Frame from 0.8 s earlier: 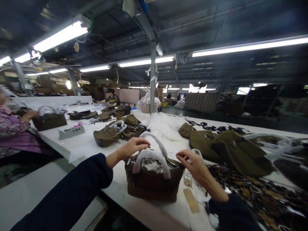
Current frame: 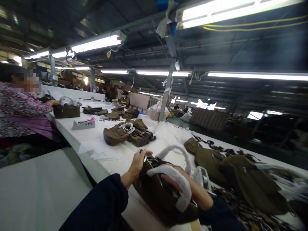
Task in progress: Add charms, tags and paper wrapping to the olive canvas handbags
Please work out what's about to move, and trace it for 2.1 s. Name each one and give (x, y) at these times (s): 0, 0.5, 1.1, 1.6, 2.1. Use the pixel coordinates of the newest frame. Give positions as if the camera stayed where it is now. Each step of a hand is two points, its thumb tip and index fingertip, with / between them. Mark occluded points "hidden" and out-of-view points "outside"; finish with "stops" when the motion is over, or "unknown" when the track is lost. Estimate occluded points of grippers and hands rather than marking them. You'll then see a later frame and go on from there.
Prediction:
olive canvas handbag: (163, 196) (164, 199) (168, 201) (170, 199) (168, 195)
left hand: (147, 150)/(153, 154) (156, 148)/(161, 152) (160, 147)/(164, 151) (165, 148)/(168, 153) (164, 146)/(167, 152)

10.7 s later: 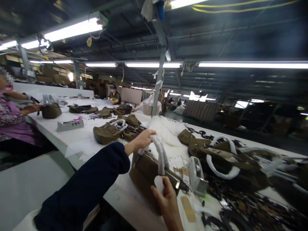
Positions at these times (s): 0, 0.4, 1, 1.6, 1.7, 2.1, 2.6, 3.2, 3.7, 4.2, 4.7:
olive canvas handbag: (150, 178) (149, 179) (148, 182) (149, 182) (149, 182) (153, 182) (153, 184) (151, 186) (157, 179) (169, 178) (154, 184)
white paper wrapping strip: (159, 184) (178, 156) (160, 144) (160, 143) (161, 142) (162, 143) (167, 148) (159, 151) (163, 148) (170, 147) (164, 146)
left hand: (154, 141)/(157, 141) (161, 147)/(157, 147) unknown
right hand: (154, 184)/(157, 184) (172, 157)/(173, 152) (166, 154)/(161, 150) (166, 148)/(162, 142) (167, 149)/(162, 144) (169, 150)/(164, 145) (173, 160)/(170, 174) (156, 156)/(158, 168) (168, 158)/(159, 167) (176, 150)/(174, 150) (170, 146)/(167, 154)

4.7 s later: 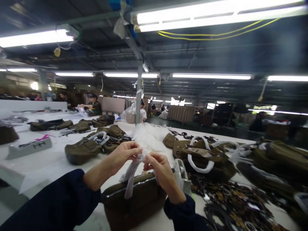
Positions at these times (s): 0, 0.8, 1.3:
olive canvas handbag: (135, 200) (150, 191) (152, 190)
right hand: (148, 156)/(146, 164) (146, 155)/(145, 161) (148, 153)/(152, 158)

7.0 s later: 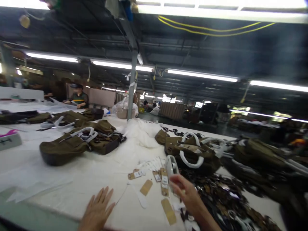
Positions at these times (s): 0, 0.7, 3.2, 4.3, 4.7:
olive canvas handbag: (193, 157) (190, 153) (93, 219) (116, 206) (125, 207)
left hand: (110, 206)/(113, 191) (110, 206)/(112, 191) outside (90, 217)/(80, 208) (121, 199)/(121, 190)
right hand: (172, 185)/(169, 181) (200, 125)/(200, 127) (108, 208)/(106, 193) (120, 213)/(121, 195) (121, 213)/(124, 197)

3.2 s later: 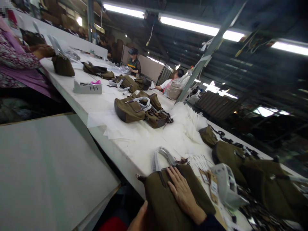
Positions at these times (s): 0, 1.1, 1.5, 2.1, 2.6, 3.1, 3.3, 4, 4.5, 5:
olive canvas handbag: (173, 196) (194, 198) (200, 204) (188, 185) (179, 181) (183, 177) (184, 177) (183, 176) (184, 175) (186, 176)
brown patterned charm with braided loop: hidden hidden hidden (192, 170) (186, 165) (190, 161) (194, 160) (183, 169) stops
left hand: (153, 208)/(163, 200) (167, 189)/(155, 174) (184, 186)/(181, 175) (183, 162)/(183, 162) (183, 165)/(186, 163) (188, 166)/(190, 165) (188, 161)/(190, 161) (189, 166)/(186, 166) (188, 168)/(188, 166) (189, 168)/(188, 165)
right hand: (169, 184)/(167, 169) (182, 197)/(181, 180) (185, 200)/(186, 185) (187, 186)/(187, 178) (195, 170)/(191, 167) (197, 162)/(194, 164) (201, 162)/(196, 164) (193, 168)/(192, 169) (195, 176)/(190, 170) (200, 174)/(195, 172)

